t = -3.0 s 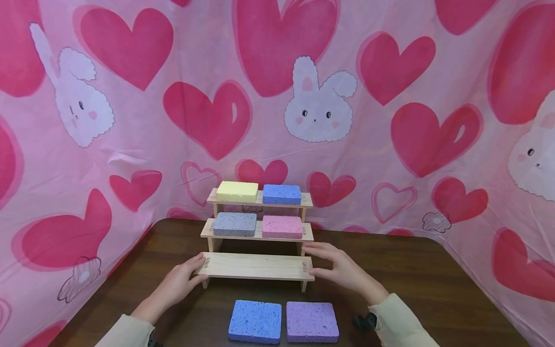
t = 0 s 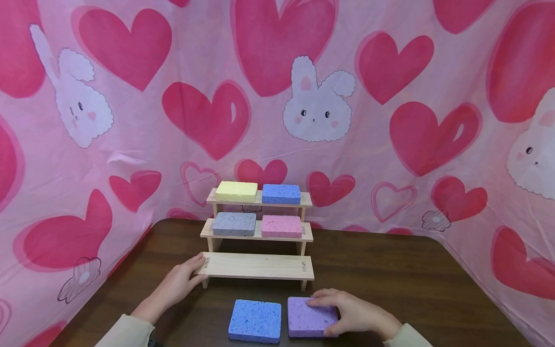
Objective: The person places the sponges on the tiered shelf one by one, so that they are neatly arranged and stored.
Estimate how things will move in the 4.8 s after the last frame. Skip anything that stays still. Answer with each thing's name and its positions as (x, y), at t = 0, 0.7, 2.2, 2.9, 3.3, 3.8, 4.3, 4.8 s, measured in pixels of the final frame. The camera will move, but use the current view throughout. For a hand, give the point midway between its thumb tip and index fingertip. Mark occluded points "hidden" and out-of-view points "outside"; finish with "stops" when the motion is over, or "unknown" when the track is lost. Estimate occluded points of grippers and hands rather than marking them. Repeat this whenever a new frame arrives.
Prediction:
purple sponge: (312, 315) (310, 300) (279, 270) (263, 265) (252, 264) (242, 263) (234, 264) (231, 263)
right hand: (315, 323) (312, 306) (282, 276) (265, 271) (254, 270) (243, 269) (235, 269) (232, 268)

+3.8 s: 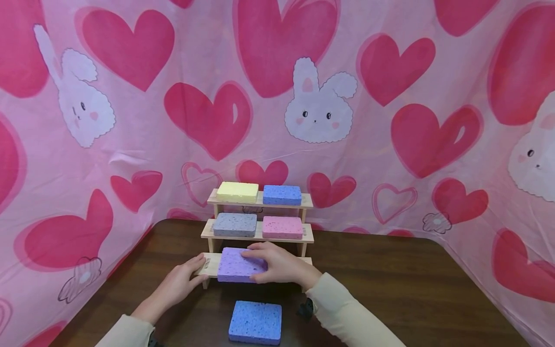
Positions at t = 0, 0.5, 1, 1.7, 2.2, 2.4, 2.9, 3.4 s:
right hand: (244, 270) (236, 270) (232, 268) (233, 266) (235, 267) (237, 269) (243, 276) (254, 289)

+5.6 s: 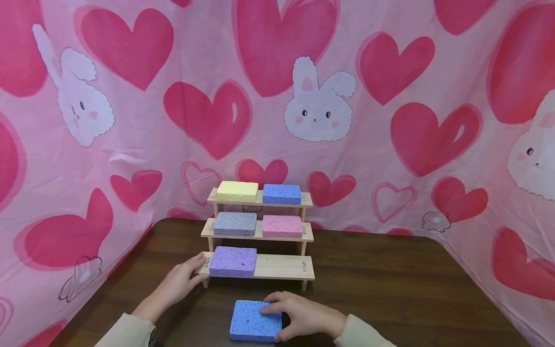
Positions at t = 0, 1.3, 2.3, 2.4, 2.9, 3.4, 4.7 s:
blue sponge: (257, 320) (264, 310) (278, 284) (280, 281) (284, 273) (286, 270) (284, 265)
right hand: (266, 330) (274, 317) (287, 292) (288, 290) (292, 282) (294, 279) (293, 273)

